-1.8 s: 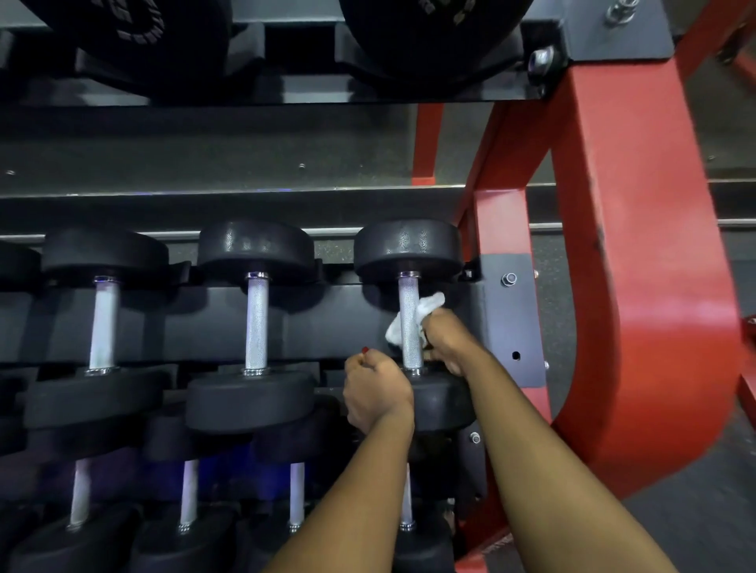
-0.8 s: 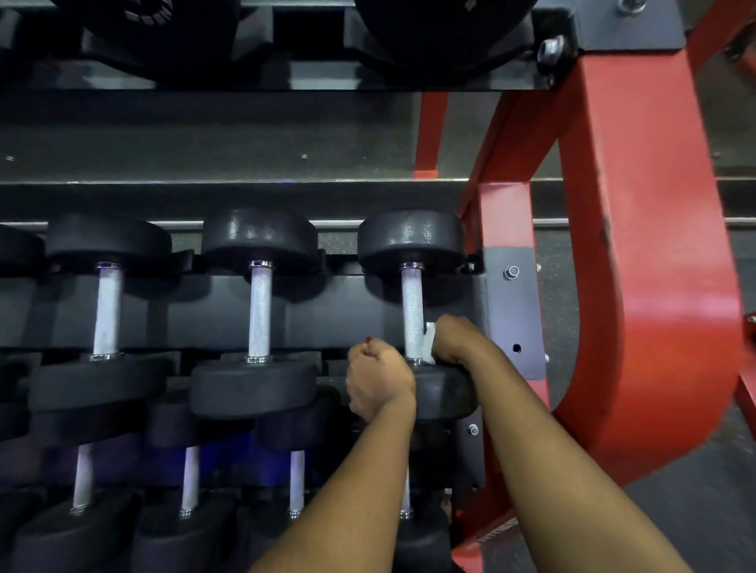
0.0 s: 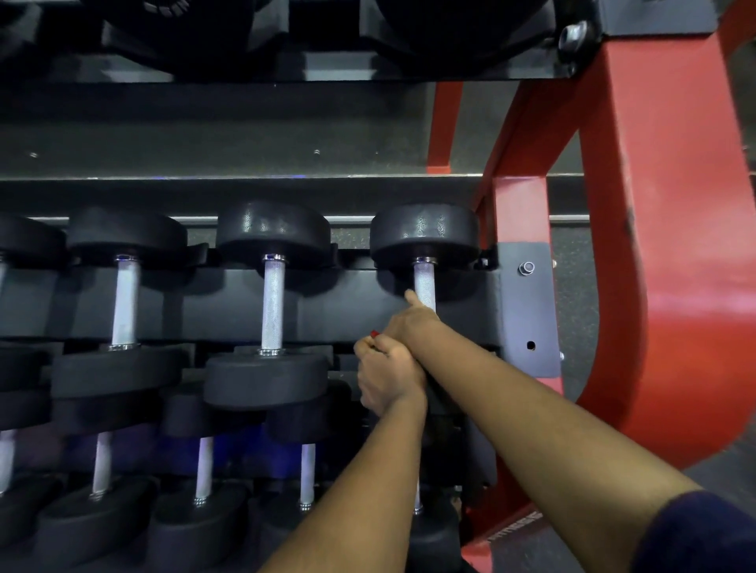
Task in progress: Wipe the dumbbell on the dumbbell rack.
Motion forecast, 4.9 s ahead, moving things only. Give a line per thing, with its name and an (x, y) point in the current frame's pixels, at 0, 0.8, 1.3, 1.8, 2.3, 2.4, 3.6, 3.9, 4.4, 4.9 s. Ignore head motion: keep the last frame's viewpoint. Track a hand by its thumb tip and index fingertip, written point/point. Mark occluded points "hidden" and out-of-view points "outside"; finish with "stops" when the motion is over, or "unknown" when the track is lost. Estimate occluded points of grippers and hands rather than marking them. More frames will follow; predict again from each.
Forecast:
crumpled white wipe: hidden (439, 340) (443, 339) (429, 264) (438, 267) (409, 278) (409, 267) (424, 273) (437, 313) (371, 333)
left hand: (371, 337)/(371, 339) (371, 334)/(374, 337) (381, 335)/(384, 339) (388, 342)/(394, 345) (389, 341)/(396, 344) (388, 340)/(396, 342) (386, 340)/(394, 344) (385, 339)/(395, 342) (386, 338)/(397, 345) (339, 338)/(349, 329)
right hand: (393, 341)/(397, 350) (443, 336)/(441, 338) (446, 339)/(447, 350) (416, 275)/(416, 271) (439, 270)/(434, 274) (431, 278)/(420, 277) (414, 279)/(410, 274) (431, 288)/(423, 274) (435, 322)/(437, 329) (374, 341)/(381, 345)

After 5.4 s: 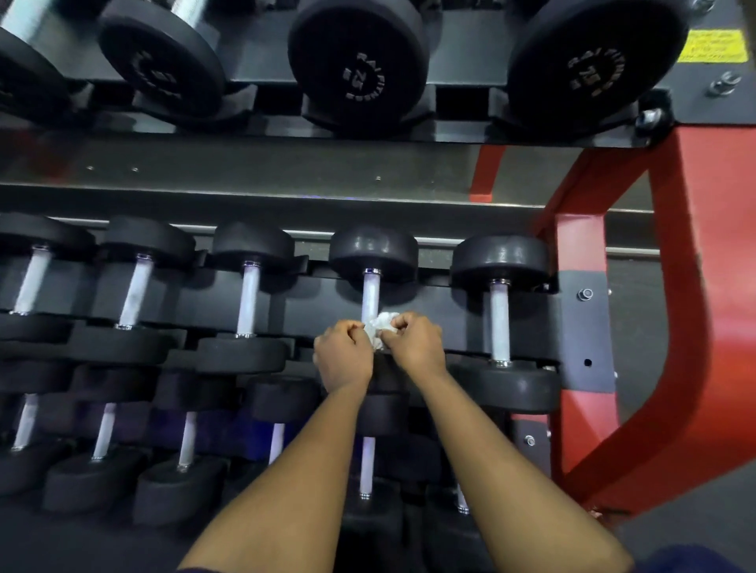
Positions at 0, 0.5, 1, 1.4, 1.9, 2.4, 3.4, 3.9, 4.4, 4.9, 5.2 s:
crumpled white wipe: (382, 327) (367, 325) (376, 299) (366, 288) (379, 320) (354, 337) (361, 285) (387, 287) (381, 334) (379, 342) (372, 346)
left hand: (352, 329)/(361, 327) (328, 341)/(339, 351) (325, 342)/(335, 345) stops
right hand: (382, 330)/(390, 327) (363, 331)/(382, 321) (375, 295)/(381, 299) (366, 297)/(364, 288) (378, 320)/(383, 311) (364, 327)/(361, 325) (373, 300)/(366, 288) (383, 291)/(378, 286) (377, 349)/(376, 347) (380, 348)/(386, 353) (374, 346)/(384, 345)

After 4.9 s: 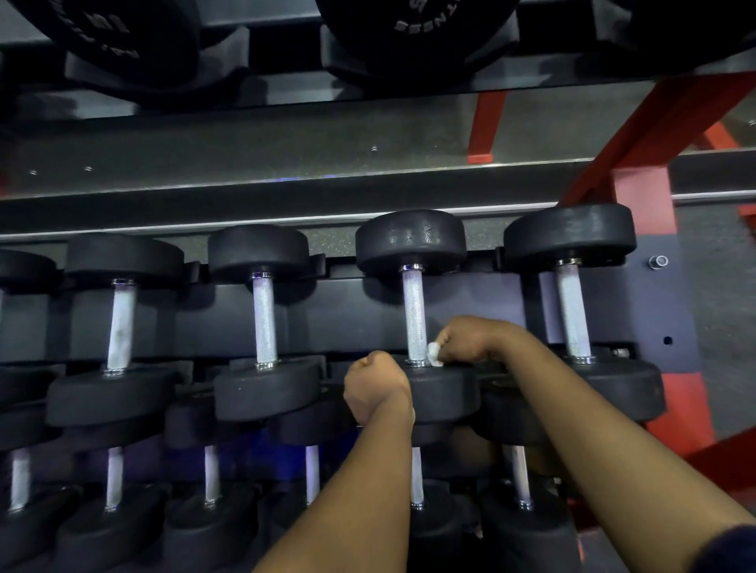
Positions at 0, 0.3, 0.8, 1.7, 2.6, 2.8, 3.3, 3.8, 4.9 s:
crumpled white wipe: (433, 352) (424, 357) (432, 343) hidden (422, 276) (425, 276) (412, 277) (403, 272) (429, 327)
right hand: (436, 359)/(444, 365) (428, 357)/(438, 355) (440, 354)/(433, 355) (396, 350)/(399, 346) (429, 272)/(429, 273) (427, 274)/(429, 273) (422, 276)/(417, 278) (385, 299)/(390, 299) (427, 332)/(428, 329)

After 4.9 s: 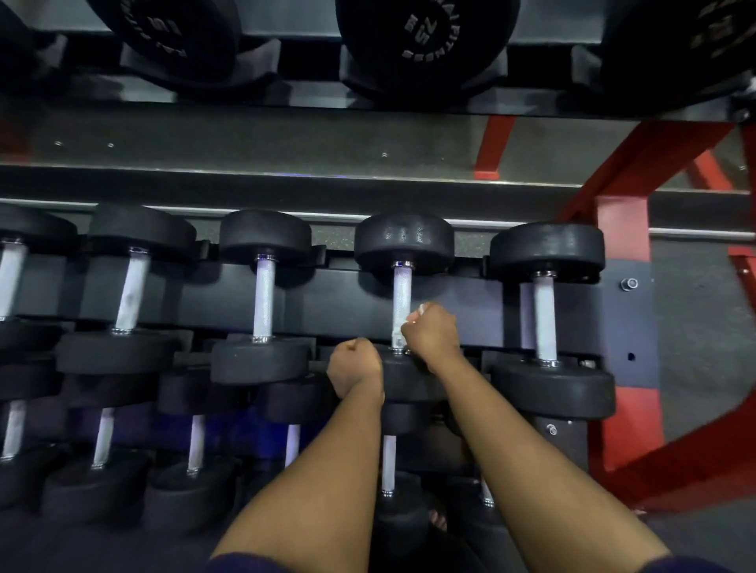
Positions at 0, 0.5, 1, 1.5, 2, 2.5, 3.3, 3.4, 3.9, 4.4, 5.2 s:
crumpled white wipe: (413, 319) (339, 329) (266, 315) (264, 319) (271, 276) (262, 284) (238, 300) (234, 301) (236, 304) (239, 306) (258, 332)
left hand: (359, 343)/(366, 343) (277, 334)/(290, 321) (212, 328)/(225, 322) (220, 336)/(233, 345) (209, 339)/(225, 324) (209, 336)/(225, 322) (211, 333)/(226, 323) (212, 333)/(226, 324) (201, 332)/(196, 321) (203, 330)/(195, 320) (210, 333)/(224, 322)
right hand: (411, 324)/(412, 321) (347, 321)/(344, 320) (271, 315)/(271, 311) (274, 328)/(268, 322) (272, 278)/(280, 283) (274, 287)/(264, 284) (248, 327)/(250, 329) (245, 329)/(235, 327) (235, 328)/(247, 327) (238, 325)/(250, 327) (264, 338)/(263, 338)

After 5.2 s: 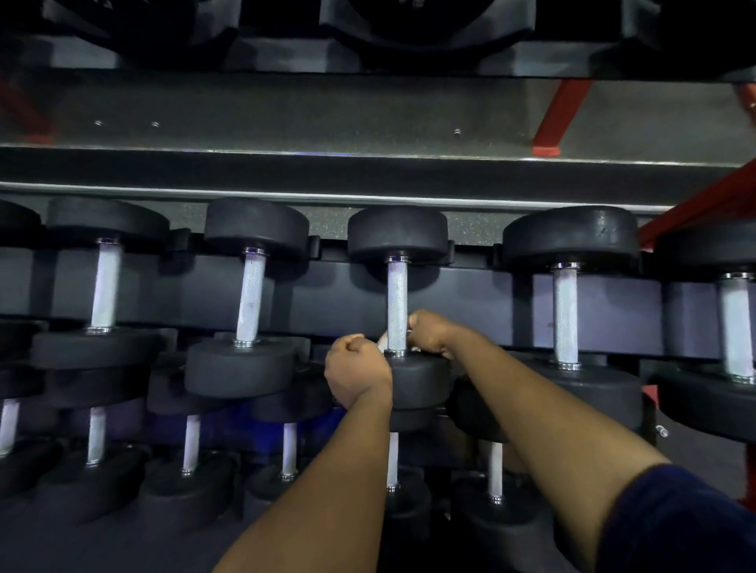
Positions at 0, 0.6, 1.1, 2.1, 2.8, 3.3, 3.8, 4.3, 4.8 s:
crumpled white wipe: (385, 340) (409, 275) (411, 274) (383, 264) (400, 271) (400, 305) (383, 273) (378, 315) (376, 332)
right hand: (394, 348)/(389, 346) (410, 271)/(413, 269) (409, 268)/(408, 269) (377, 294)/(384, 294) (395, 264)/(405, 267) (406, 289)/(397, 303) (400, 281)/(390, 274) (388, 308)/(383, 309) (386, 322)/(394, 314)

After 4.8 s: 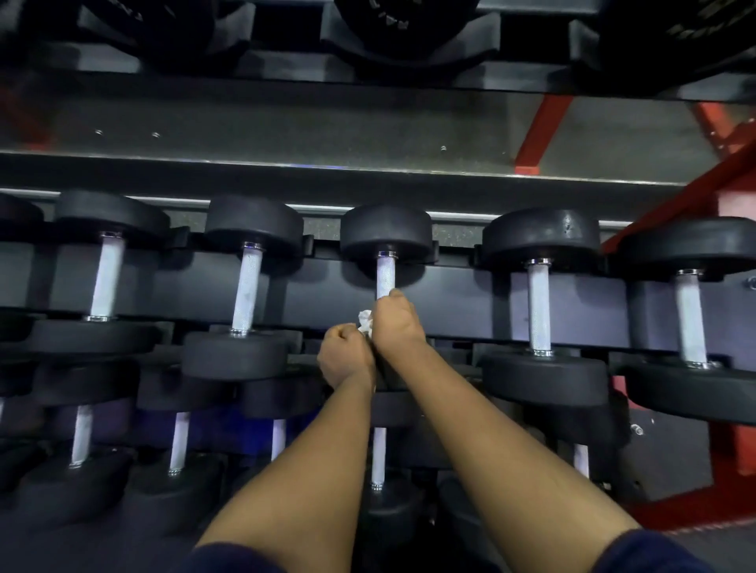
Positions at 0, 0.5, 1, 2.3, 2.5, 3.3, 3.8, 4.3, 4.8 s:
crumpled white wipe: (365, 321) (351, 322) (248, 307) (255, 312) (267, 298) (258, 262) (235, 263) (236, 265) hidden
left hand: (345, 330)/(352, 326) (353, 323)/(352, 316) (231, 314)/(243, 302) (194, 321)/(209, 328) (198, 323)/(213, 322) (196, 323)/(214, 319) (195, 321)/(211, 317) (193, 319)/(207, 313) (182, 313)/(187, 311)
right hand: (375, 312)/(382, 306) (366, 315)/(354, 295) (245, 316)/(247, 302) (263, 315)/(252, 310) (267, 298)/(261, 291) (255, 259)/(264, 258) (252, 266)/(242, 252) (240, 301)/(252, 307) (217, 323)/(230, 323)

